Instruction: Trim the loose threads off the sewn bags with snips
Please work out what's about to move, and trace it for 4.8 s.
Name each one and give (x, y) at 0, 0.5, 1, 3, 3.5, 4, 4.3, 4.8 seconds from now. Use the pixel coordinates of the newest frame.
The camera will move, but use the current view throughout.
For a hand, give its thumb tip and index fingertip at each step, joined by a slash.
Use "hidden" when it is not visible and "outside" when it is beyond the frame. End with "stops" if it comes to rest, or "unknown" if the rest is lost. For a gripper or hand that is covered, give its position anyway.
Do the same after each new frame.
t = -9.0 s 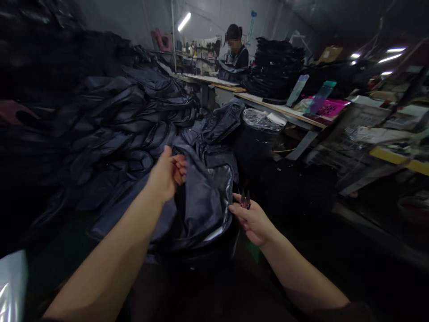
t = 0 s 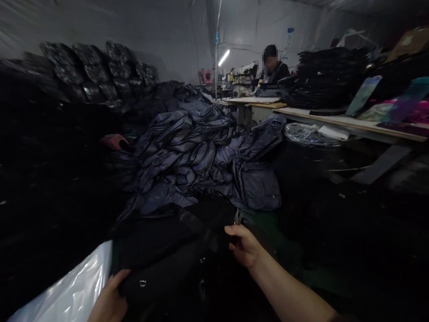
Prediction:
black backpack with grey lining: (178, 259) (190, 254) (205, 260) (158, 231) (144, 248) (155, 241) (162, 245) (177, 256)
small thread snips: (237, 220) hidden hidden (228, 198) (219, 202) (232, 218) (236, 226) (250, 224)
right hand: (226, 231)/(231, 236) (234, 211)/(227, 216) (239, 223)/(234, 221) (215, 206)/(219, 196) (207, 205)/(208, 207) (220, 222)/(214, 227) (226, 238)/(219, 236) (235, 231)/(232, 229)

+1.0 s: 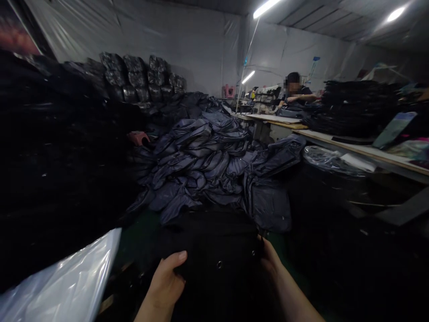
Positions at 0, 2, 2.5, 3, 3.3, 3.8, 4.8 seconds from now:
black backpack with grey lining: (218, 264) (186, 223) (175, 235) (185, 231) (192, 236) (204, 249) (211, 240)
small thread snips: hidden (250, 206) (240, 209) (255, 225) (261, 233) (271, 235) (299, 261)
right hand: (251, 235)/(246, 232) (238, 211)/(241, 203) (229, 209)/(229, 211) (244, 226)/(237, 230) (252, 242)/(242, 240) (255, 239)/(251, 237) (278, 277)/(275, 246)

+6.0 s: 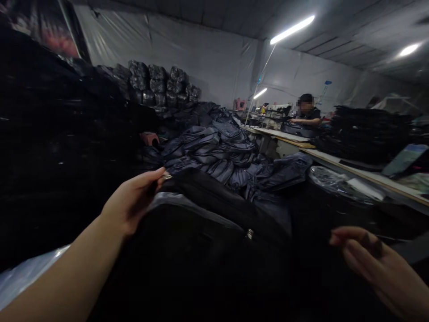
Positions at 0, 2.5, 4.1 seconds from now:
black backpack with grey lining: (204, 255) (248, 260) (223, 267)
small thread snips: hidden (293, 205) (286, 193)
left hand: (171, 179)/(167, 186) (250, 194)/(242, 208) unknown

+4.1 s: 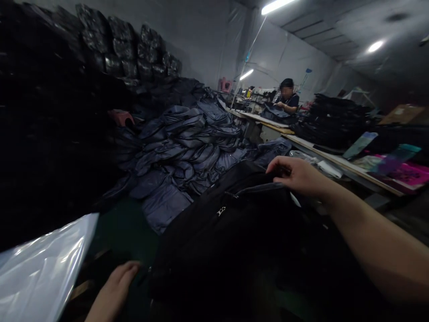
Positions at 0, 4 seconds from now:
black backpack with grey lining: (225, 241) (210, 220)
small thread snips: (284, 171) (237, 241)
right hand: (275, 181)/(270, 175) (225, 240)/(216, 231)

